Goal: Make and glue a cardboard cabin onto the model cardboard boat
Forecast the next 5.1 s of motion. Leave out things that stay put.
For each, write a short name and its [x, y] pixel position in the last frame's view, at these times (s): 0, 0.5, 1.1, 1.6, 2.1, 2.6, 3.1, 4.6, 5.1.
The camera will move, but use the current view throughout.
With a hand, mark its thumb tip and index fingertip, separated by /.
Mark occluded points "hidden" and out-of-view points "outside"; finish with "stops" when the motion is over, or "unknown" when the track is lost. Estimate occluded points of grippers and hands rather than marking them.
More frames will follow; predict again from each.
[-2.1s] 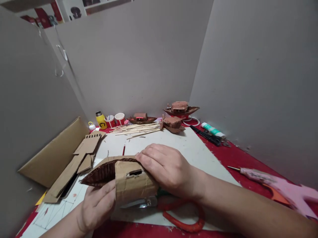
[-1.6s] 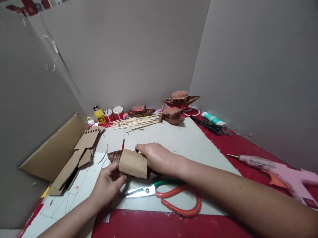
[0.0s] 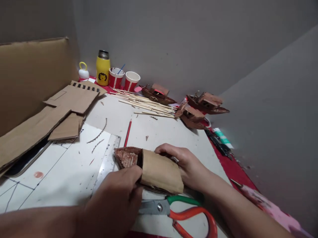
cardboard boat with plain tan cabin: [157, 171] [166, 178] [148, 165] [152, 151] [194, 153] [163, 148] [142, 145] [145, 153] [150, 196]
left hand: [135, 186]/[137, 192] [129, 191]/[152, 193] [133, 166]/[138, 164] [142, 157]/[144, 132] [182, 130]/[190, 131] [159, 133]/[189, 136] [162, 152]/[150, 134] [143, 140]/[158, 128] [154, 177]/[174, 163]
right hand: [161, 163]/[158, 161] [193, 169]/[179, 168] [169, 167]/[159, 160] [172, 157]/[165, 152] [199, 160]/[191, 159] [162, 148]/[163, 142] [148, 151]/[151, 141] unknown

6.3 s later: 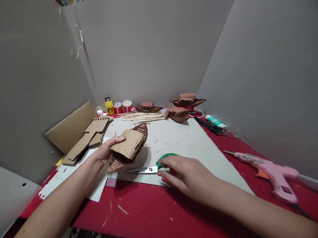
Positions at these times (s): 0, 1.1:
cardboard boat with plain tan cabin: [128, 146] [147, 147]
left hand: [124, 139]/[133, 143] [124, 141]/[122, 135]
right hand: [163, 170]/[160, 169] [153, 150]/[149, 151]

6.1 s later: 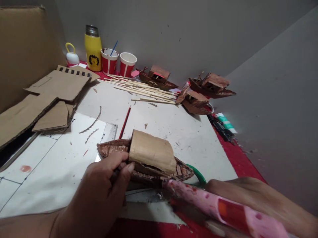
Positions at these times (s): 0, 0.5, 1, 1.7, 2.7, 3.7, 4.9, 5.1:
cardboard boat with plain tan cabin: [149, 159] [149, 160] [149, 160] [146, 161] [146, 165] [144, 154] [143, 151] [145, 151]
pink hot glue gun: hidden [248, 183] [249, 198] [249, 198] [249, 198] [249, 198] outside hidden
left hand: [132, 164]/[134, 173] [139, 169]/[134, 163] [138, 174]/[135, 174] [132, 174]/[133, 178] [129, 174]/[141, 173] [127, 171]/[136, 169] [129, 170]/[138, 165] [127, 170]/[139, 165]

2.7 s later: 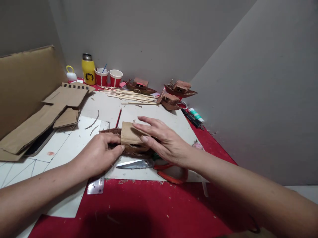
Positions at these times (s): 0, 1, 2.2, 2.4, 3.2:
pink hot glue gun: [199, 146] [199, 146] [225, 174] [231, 181] [175, 172]
left hand: [124, 147]/[132, 147] [123, 146]/[129, 145] [124, 146]/[131, 143] stops
right hand: [144, 139]/[134, 127] [191, 138]/[185, 129] unknown

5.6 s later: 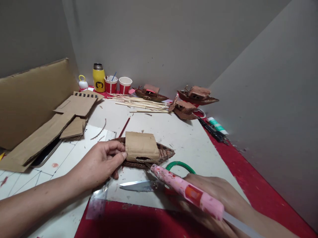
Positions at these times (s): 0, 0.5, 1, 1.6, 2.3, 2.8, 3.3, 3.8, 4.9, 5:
cardboard boat with plain tan cabin: [141, 150] [141, 149] [143, 149] [140, 148] [145, 147] [150, 144] [167, 128] [155, 118] [148, 148] [145, 145]
pink hot glue gun: hidden [233, 198] [243, 191] stops
red pencil: [124, 128] [124, 128] [124, 128] [124, 128] [124, 128] hidden hidden hidden [124, 122] [114, 118]
left hand: [129, 154]/[128, 158] [131, 154]/[127, 158] [130, 154]/[125, 149] [134, 171]/[133, 157] [139, 163]/[138, 153] [143, 163]/[145, 157] [150, 138]/[124, 103] [125, 103]/[138, 100] [120, 120]/[124, 128] [115, 126]/[116, 127]

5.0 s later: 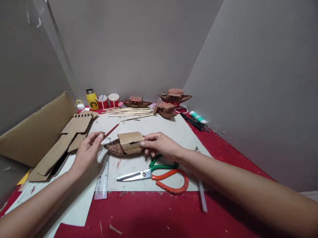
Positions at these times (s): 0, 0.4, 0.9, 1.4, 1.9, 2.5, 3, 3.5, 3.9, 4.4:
cardboard boat with plain tan cabin: [131, 145] [132, 142] [132, 142] [132, 142] [133, 141] [135, 144] [134, 150] [135, 152] [134, 152] [130, 152]
left hand: [107, 135]/[108, 136] [126, 157]/[128, 153] [123, 156]/[123, 155] [125, 150]/[120, 151] [123, 148]/[120, 151] [118, 162]/[119, 158] [125, 161]/[122, 162] [125, 163]/[122, 166] [124, 164]/[122, 167] [125, 166]/[122, 167]
right hand: [139, 143]/[140, 147] [141, 140]/[141, 143] [141, 147]/[140, 149] [143, 149]/[138, 151] [144, 153]/[137, 147] [145, 154]/[138, 153] [149, 161]/[141, 157] [159, 142]/[155, 140] [141, 168]/[128, 135] [133, 162]/[118, 135]

